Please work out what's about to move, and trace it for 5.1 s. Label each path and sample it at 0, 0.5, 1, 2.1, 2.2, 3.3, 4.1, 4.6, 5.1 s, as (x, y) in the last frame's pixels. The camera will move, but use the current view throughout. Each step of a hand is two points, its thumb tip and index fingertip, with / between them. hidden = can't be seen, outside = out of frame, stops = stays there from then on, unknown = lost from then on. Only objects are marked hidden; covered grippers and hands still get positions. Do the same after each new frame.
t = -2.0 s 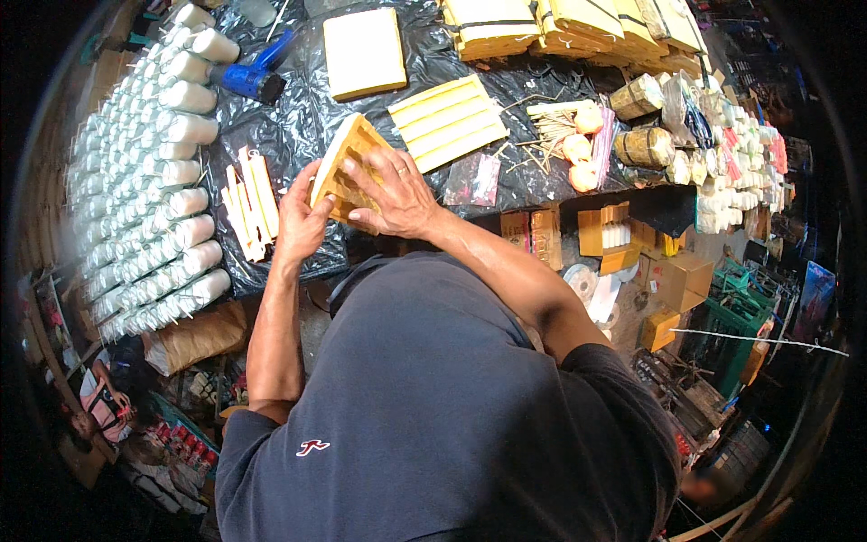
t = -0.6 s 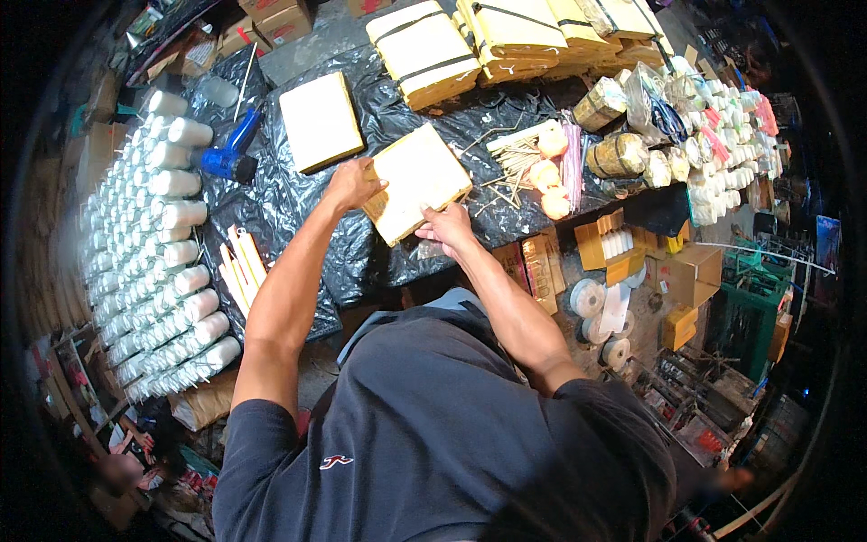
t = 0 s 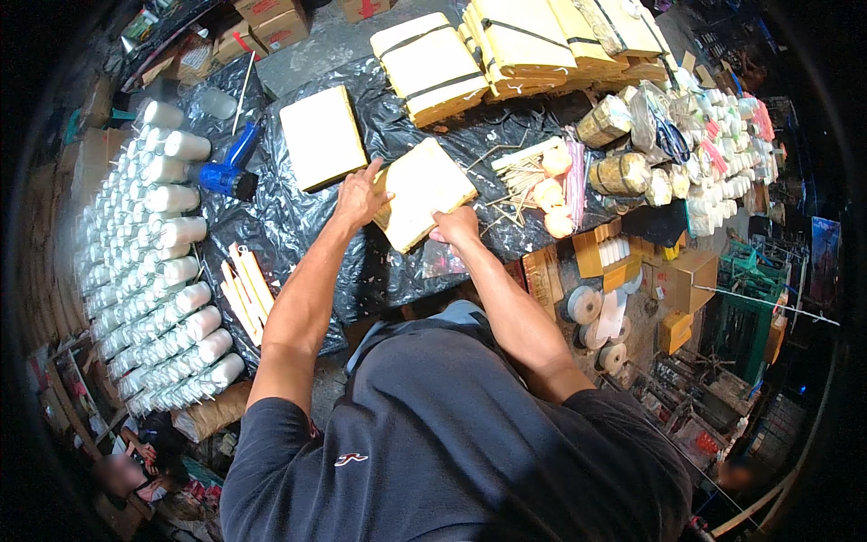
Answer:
yellow grooved mold half: (423, 191) (423, 194) (420, 196) (312, 134) stops
yellow grooved mold half: (427, 65) (427, 65) (427, 65) (419, 67) (423, 68) (382, 240) (345, 266) (337, 259) (378, 265)
yellow grooved mold half: hidden hidden hidden hidden hidden (393, 241) (354, 272) (339, 269) (387, 269)
black rubber band: (443, 83) (443, 83) (443, 83) (436, 90) (441, 90) hidden (374, 290) (383, 249) hidden
left hand: (391, 195)/(376, 164) (405, 200)/(386, 165) (403, 206)/(383, 173) (387, 105)/(369, 108) (399, 94)/(381, 102) (386, 262)/(363, 243) (340, 270)/(346, 262) (327, 262)/(329, 253) (337, 270)/(357, 260)
right hand: (431, 212)/(434, 217) (428, 217)/(427, 211) (423, 213)/(427, 211) (464, 98)/(481, 103) (464, 96)/(479, 104) (373, 224)/(373, 209) (434, 181)/(436, 170) (385, 313)/(386, 299) (428, 247)/(424, 192)

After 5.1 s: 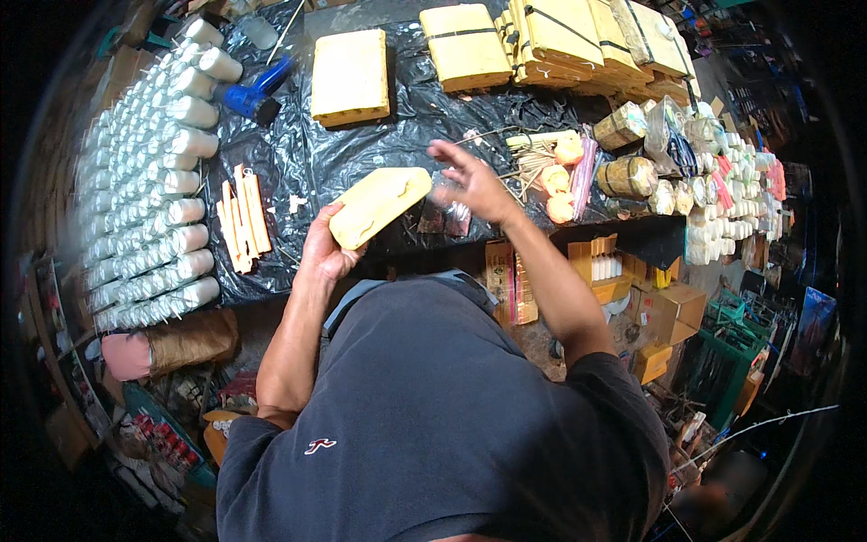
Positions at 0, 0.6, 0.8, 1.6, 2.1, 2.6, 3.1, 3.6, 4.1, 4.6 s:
yellow grooved mold half: (379, 205) (372, 184) (360, 184) (362, 187) (363, 188) (358, 190) (360, 189) (358, 192) (350, 203) (344, 225)
yellow grooved mold half: (386, 213) (374, 172) (364, 173) (366, 176) (369, 177) (365, 179) (365, 176) (364, 177) (360, 177) (385, 151)
metal scraper: (446, 217) (446, 217) (446, 217) (446, 217) (455, 207) (447, 226) (434, 220) (460, 207) stops
left hand: (337, 201)/(359, 198) (324, 164)/(339, 194) (357, 169)/(335, 156) (360, 175)/(340, 151) (361, 174)/(341, 151) (358, 175)/(341, 152) (359, 176)/(341, 152) (357, 180)/(337, 152) (347, 191)/(325, 162) (333, 228)/(300, 213)
right hand: (433, 193)/(441, 143) (380, 199)/(408, 174) (375, 197)/(396, 179) (390, 177)/(384, 168) (447, 208)/(461, 199) (450, 237)/(458, 224) (434, 226)/(444, 216) (460, 188)/(481, 178) (364, 170)/(362, 154) (408, 127)/(405, 116)

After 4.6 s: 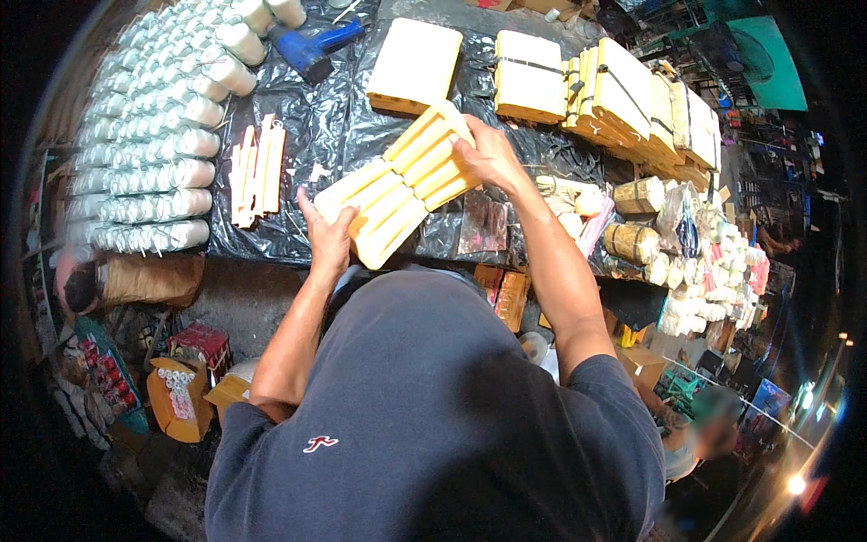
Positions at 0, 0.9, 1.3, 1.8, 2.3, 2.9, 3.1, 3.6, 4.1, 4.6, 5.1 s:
yellow grooved mold half: (370, 213) (360, 205) (393, 190) (397, 203) (401, 191) stops
yellow grooved mold half: (436, 154) (467, 124) (441, 72) (411, 63) (416, 60) (410, 51) stops
bunch of orange candles: (371, 213) (363, 204) (395, 189) (398, 202) (400, 195) (400, 195) (400, 195) (400, 195) (381, 206) (386, 210) (356, 184)
left hand: (353, 211)/(320, 186) (336, 194)/(343, 173) (381, 165)/(383, 158) (404, 171)/(396, 150) (395, 64)/(395, 66) (394, 61)/(387, 61) (363, 122)/(355, 121) (361, 168)/(364, 169) (357, 165)/(361, 166) (382, 218)/(380, 176) (374, 185)/(369, 184)
right hand: (458, 137)/(456, 125) (513, 131)/(505, 127) (467, 107)/(464, 106) (428, 102)/(409, 113) (442, 75)/(442, 76) (431, 71)/(433, 73) (434, 137)/(443, 136) (383, 189)/(393, 157) (365, 211)/(378, 162) (370, 199)/(378, 183) (393, 155)/(395, 155)

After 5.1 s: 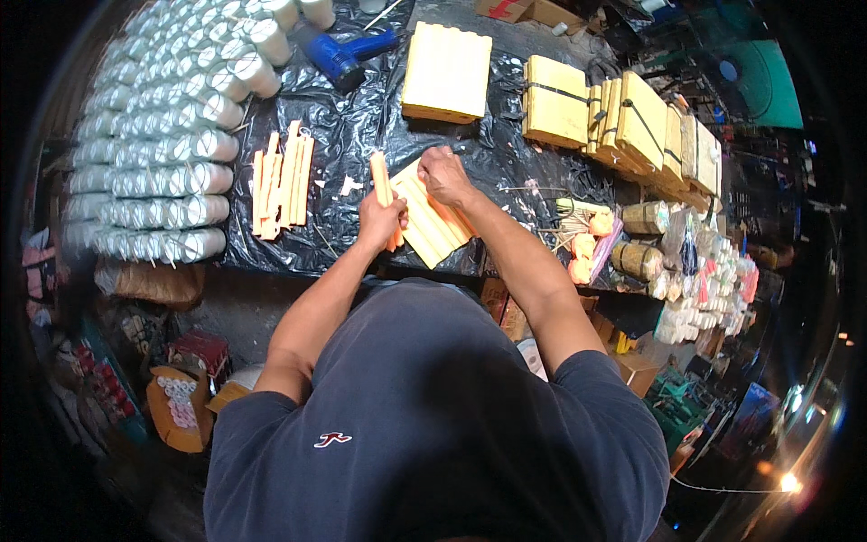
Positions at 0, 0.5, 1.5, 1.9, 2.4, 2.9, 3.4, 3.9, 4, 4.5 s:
yellow grooved mold half: (431, 213) (431, 213) (431, 213) (431, 213) (431, 213) (431, 213) (431, 213) (428, 215) (428, 219) (414, 224)
pile of orange candles: (282, 180) (282, 180) (282, 180) (281, 174) (311, 190) (304, 194) (301, 200) stops
bunch of orange candles: (386, 199) (436, 203) (368, 232) (323, 182) (325, 202) stops
left hand: (404, 201)/(399, 199) (410, 183)/(394, 187) (386, 246)/(388, 236) (290, 180)/(256, 183) (308, 205)/(290, 183) (305, 216)/(275, 190) (318, 232)/(277, 206) (415, 229)/(411, 225) (419, 225)/(415, 220) (339, 157)/(401, 177)
right hand: (422, 171)/(424, 171) (415, 166)/(426, 167) (351, 224)/(356, 200) (315, 177)/(325, 163) (316, 213)/(334, 205) (311, 153)/(334, 132) (338, 161)/(352, 139) (459, 211)/(473, 206) (456, 219)/(470, 217) (455, 256)/(444, 234)

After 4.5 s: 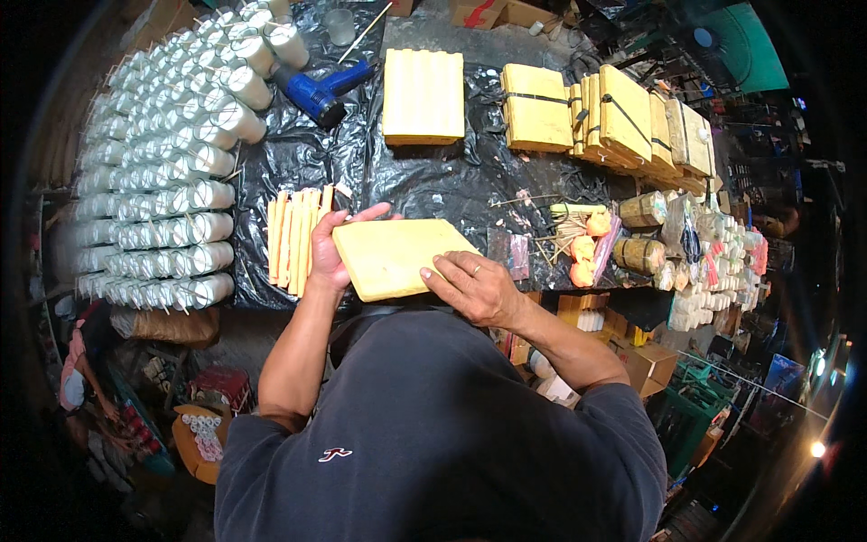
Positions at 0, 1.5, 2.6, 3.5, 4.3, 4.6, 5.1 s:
yellow grooved mold half: (404, 257) (432, 269) (425, 278) (437, 258) stops
metal scraper: (509, 253) (499, 258) (465, 245) (428, 155) (421, 159) (423, 156) (413, 157)
left hand: (329, 198)/(390, 209) (411, 217)/(414, 234) (413, 227)/(412, 242) (414, 206)/(402, 211) (387, 128)/(400, 139) stops
right hand: (448, 281)/(434, 263) (499, 255)/(522, 243) (466, 255)/(461, 238) (422, 141)/(445, 140) (415, 146)/(444, 142) (413, 142)/(442, 138) (411, 143)/(444, 132)

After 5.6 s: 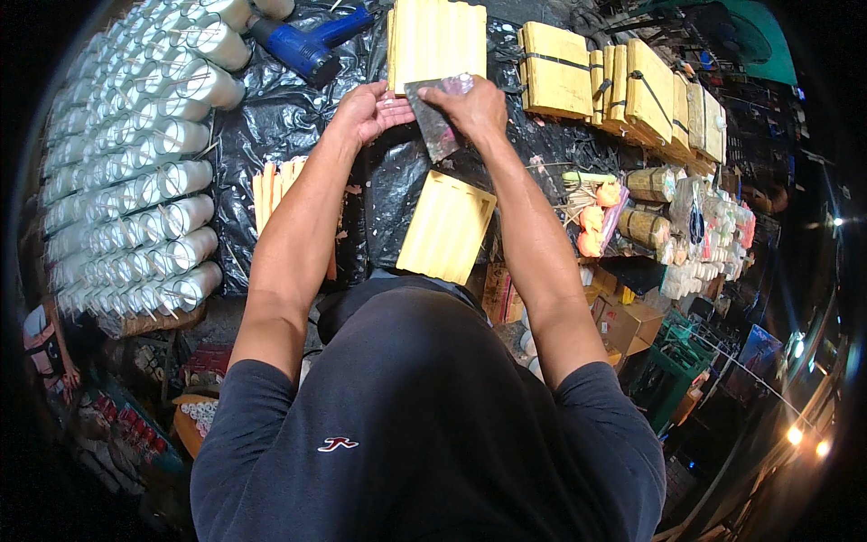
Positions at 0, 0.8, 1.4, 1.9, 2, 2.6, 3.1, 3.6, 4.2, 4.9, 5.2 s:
yellow grooved mold half: (447, 228) (447, 228) (447, 228) (447, 228) (447, 228) (473, 224) (493, 212) (441, 206) (438, 219) (444, 214) (439, 212)
metal scraper: (436, 115) (435, 95) (426, 98) (518, 146) (535, 151) (549, 162) (549, 162) (525, 151) (454, 265) (458, 231) (473, 277)
left hand: (384, 80)/(402, 91) (378, 81)/(400, 90) (377, 80)/(396, 89) (391, 170)/(393, 139) (406, 205)/(395, 186) (423, 218)/(424, 201) (470, 209)/(456, 155) (426, 202)/(412, 146) (418, 194)/(419, 176) (421, 183)/(425, 165) (413, 184)/(415, 167)
right hand: (420, 98)/(456, 87) (410, 86)/(451, 68) (401, 94)/(442, 71) (496, 148)/(526, 137) (516, 152)/(546, 144) (539, 217)/(505, 202) (537, 234)/(527, 190) (502, 173)/(529, 160) (470, 270)/(457, 242) (467, 254)/(468, 223) (486, 288)/(482, 263)

